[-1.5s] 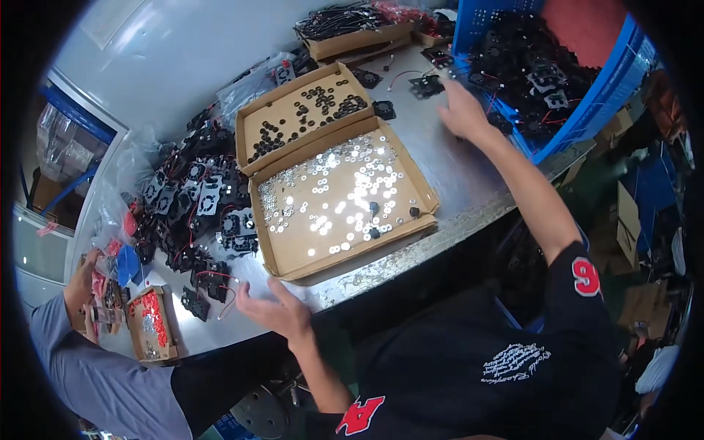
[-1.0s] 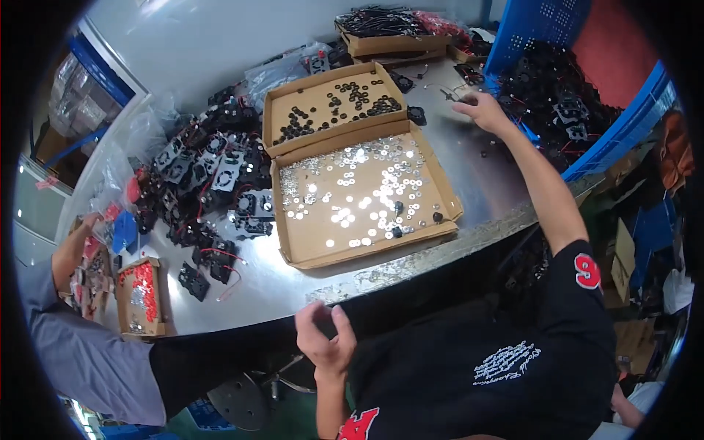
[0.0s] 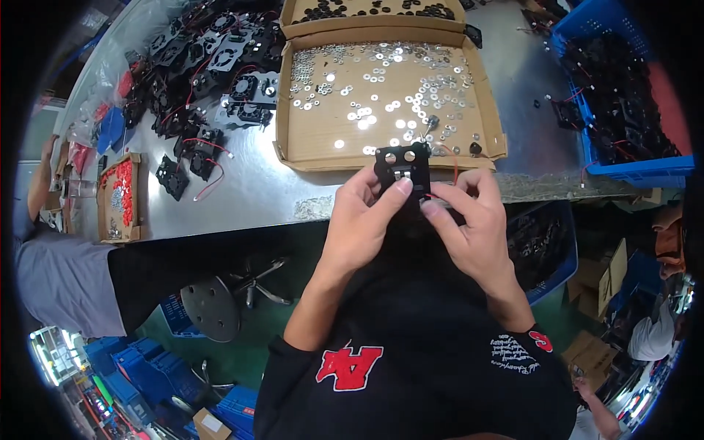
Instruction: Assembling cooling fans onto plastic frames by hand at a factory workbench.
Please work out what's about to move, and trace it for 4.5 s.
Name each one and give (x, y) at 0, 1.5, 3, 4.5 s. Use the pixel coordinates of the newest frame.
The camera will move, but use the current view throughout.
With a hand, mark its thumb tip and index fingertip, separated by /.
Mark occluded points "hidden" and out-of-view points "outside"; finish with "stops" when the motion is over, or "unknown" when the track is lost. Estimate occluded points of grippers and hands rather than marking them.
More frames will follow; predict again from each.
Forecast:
black fan and frame assembly with red wire: (403, 181) (287, 212) (335, 222) (362, 216)
left hand: (408, 182)/(414, 168) (304, 215)/(296, 182) (363, 219)/(356, 205) (390, 214)/(384, 200)
right hand: (434, 209)/(440, 189) (437, 129)/(426, 117) (377, 0)/outside (404, 220)/(404, 217)

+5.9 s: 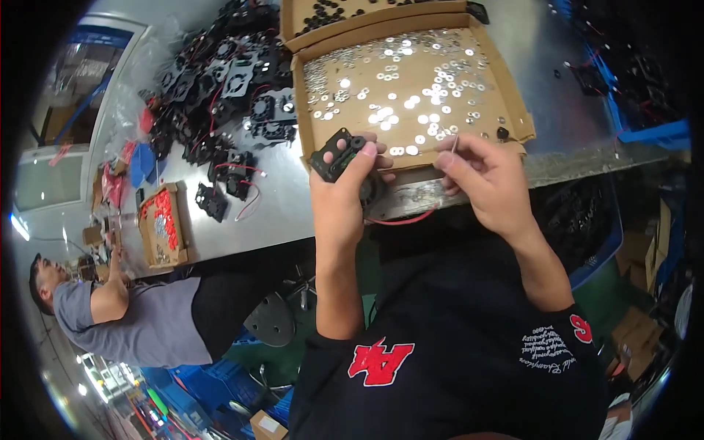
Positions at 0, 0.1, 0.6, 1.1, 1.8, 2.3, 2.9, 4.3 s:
black fan and frame assembly with red wire: (347, 165) (346, 164) (383, 185) (401, 197) (384, 187) (376, 191) (374, 201) (375, 216)
long silver screw: (454, 145) (439, 159) (407, 173) (427, 178) (396, 182) (386, 184) (370, 191) hidden
left hand: (371, 146)/(371, 136) (372, 148)/(372, 138) (409, 182)/(404, 168) (404, 195)/(411, 164) (405, 205)/(402, 166) (400, 217)/(404, 184) (395, 209)/(382, 167) (391, 209)/(372, 179)
right hand: (442, 161)/(437, 150) (435, 168)/(429, 154) (426, 180)/(415, 159) (422, 190)/(413, 168) (404, 195)/(401, 171) (409, 196)/(397, 173) (404, 203)/(399, 184) outside

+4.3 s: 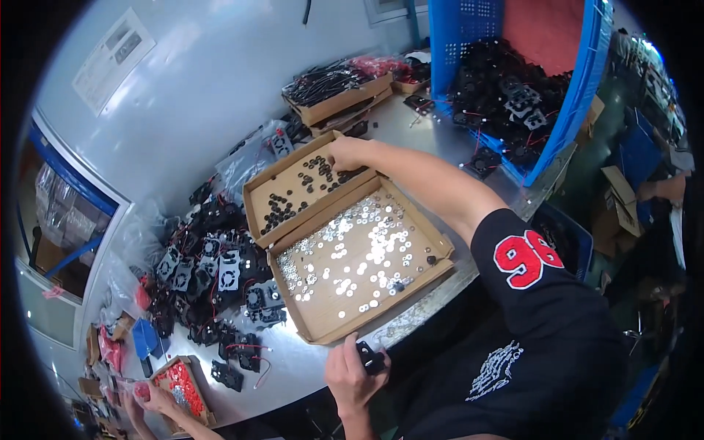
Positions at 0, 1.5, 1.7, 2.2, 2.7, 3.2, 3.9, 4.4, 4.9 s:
black fan and frame assembly with red wire: (368, 359) (405, 328) (404, 329) (407, 326) (394, 292) (389, 299) (383, 291) (386, 295) (387, 300)
left hand: (379, 349)/(357, 333) (401, 333)/(386, 315) (403, 335)/(381, 310) (403, 335)/(380, 313) (394, 308)/(380, 298) (395, 306)/(374, 294) (383, 310)/(371, 301) (380, 307)/(371, 299) (383, 313)/(367, 294)
right hand: (338, 168)/(336, 166) (421, 335)/(402, 317) (423, 292)/(414, 278) (394, 208)/(390, 204) (399, 228)/(392, 229) (408, 275)/(400, 275) (395, 300)/(390, 296) (388, 294)/(387, 291) (395, 303)/(396, 303)

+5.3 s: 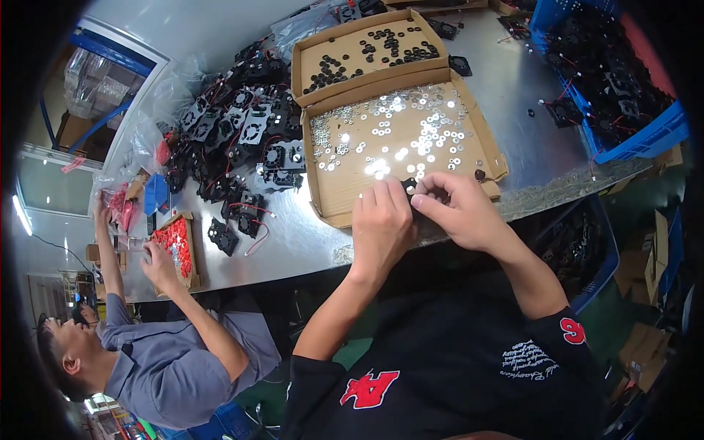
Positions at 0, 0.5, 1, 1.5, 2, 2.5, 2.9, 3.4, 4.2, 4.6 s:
black fan and frame assembly with red wire: (409, 194) (407, 196) (416, 216) (420, 235) (414, 237) (412, 219) (417, 221) (421, 217) (433, 207) (433, 210)
small silver washer: hidden hidden (418, 222) (423, 239) (419, 241) (416, 222) (420, 225) (424, 220) (436, 209) (435, 213)
left hand: (403, 211)/(394, 183) (404, 218)/(392, 189) (405, 236)/(401, 182) (420, 258)/(410, 209) (411, 258)/(403, 213) (403, 232)/(394, 204) (411, 237)/(403, 205) (418, 235)/(403, 207) (431, 223)/(411, 203) (430, 226)/(410, 205)
right hand: (418, 200)/(423, 202) (420, 204)/(419, 191) (424, 245)/(421, 210) (426, 258)/(426, 227) (424, 263)/(422, 231) (419, 243)/(417, 201) (471, 194)/(469, 183) (366, 123)/(366, 116) (383, 104)/(390, 95) (445, 188)/(436, 180)

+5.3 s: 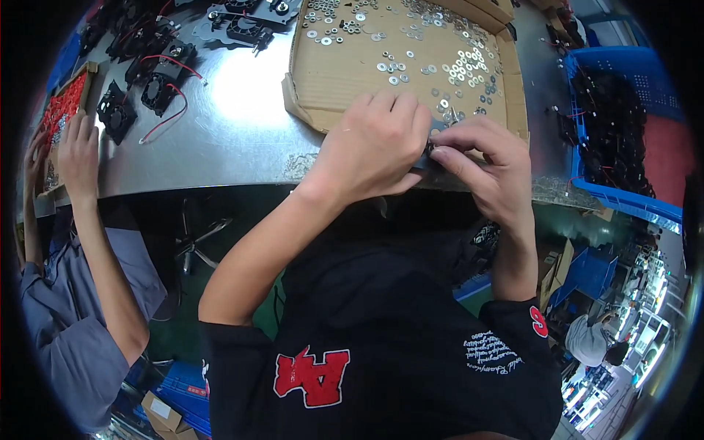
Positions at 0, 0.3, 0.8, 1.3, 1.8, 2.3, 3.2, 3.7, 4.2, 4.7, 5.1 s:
left hand: (412, 162)/(408, 129) (411, 158)/(412, 129) (404, 160)/(407, 131) (404, 161)/(407, 129) (404, 163)/(405, 133) (406, 161)/(406, 135) (411, 161)/(409, 134) (412, 162)/(408, 133) (408, 163)/(408, 135) (419, 155)/(411, 124) (424, 143)/(415, 116)
right hand: (444, 150)/(441, 137) (445, 159)/(446, 147) (457, 150)/(465, 123) (438, 119)/(431, 111) (460, 151)/(448, 135) (449, 162)/(441, 148) (457, 164)/(450, 153) (458, 161)/(445, 146) (458, 171)/(445, 156) (441, 146)/(452, 136) (453, 155)/(456, 146)

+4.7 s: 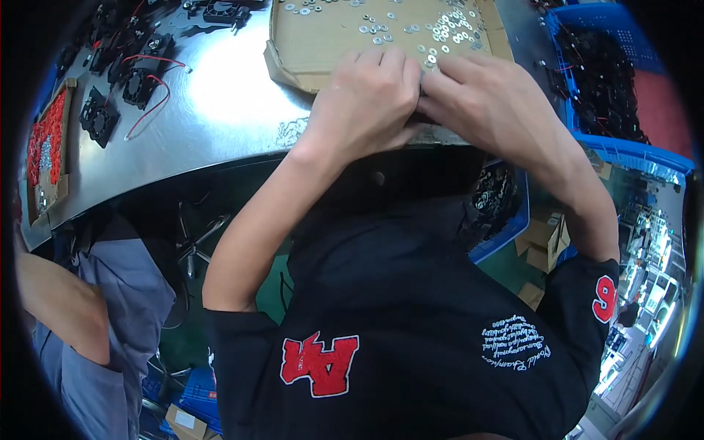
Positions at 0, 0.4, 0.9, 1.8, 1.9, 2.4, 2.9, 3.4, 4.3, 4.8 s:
black fan and frame assembly with red wire: (421, 97) (425, 96) (421, 83) (409, 90) (408, 91) (402, 95) (396, 105) (198, 44) (154, 59) (154, 59)
left hand: (412, 116)/(400, 84) (416, 104)/(403, 76) (424, 97)/(410, 60) (374, 113)/(369, 67) (377, 116)/(364, 75) (389, 129)/(386, 91) (385, 126)/(384, 84) (233, 43)/(184, 44) (347, 96)/(330, 76) (348, 90)/(337, 87)
right hand: (434, 101)/(444, 89) (447, 109)/(449, 99) (436, 100)/(448, 82) (390, 96)/(395, 91) (401, 103)/(414, 95) (431, 126)/(436, 109) (442, 137)/(472, 99) (523, 115)/(513, 109) (549, 44)/(564, 46) (545, 25)/(553, 29)

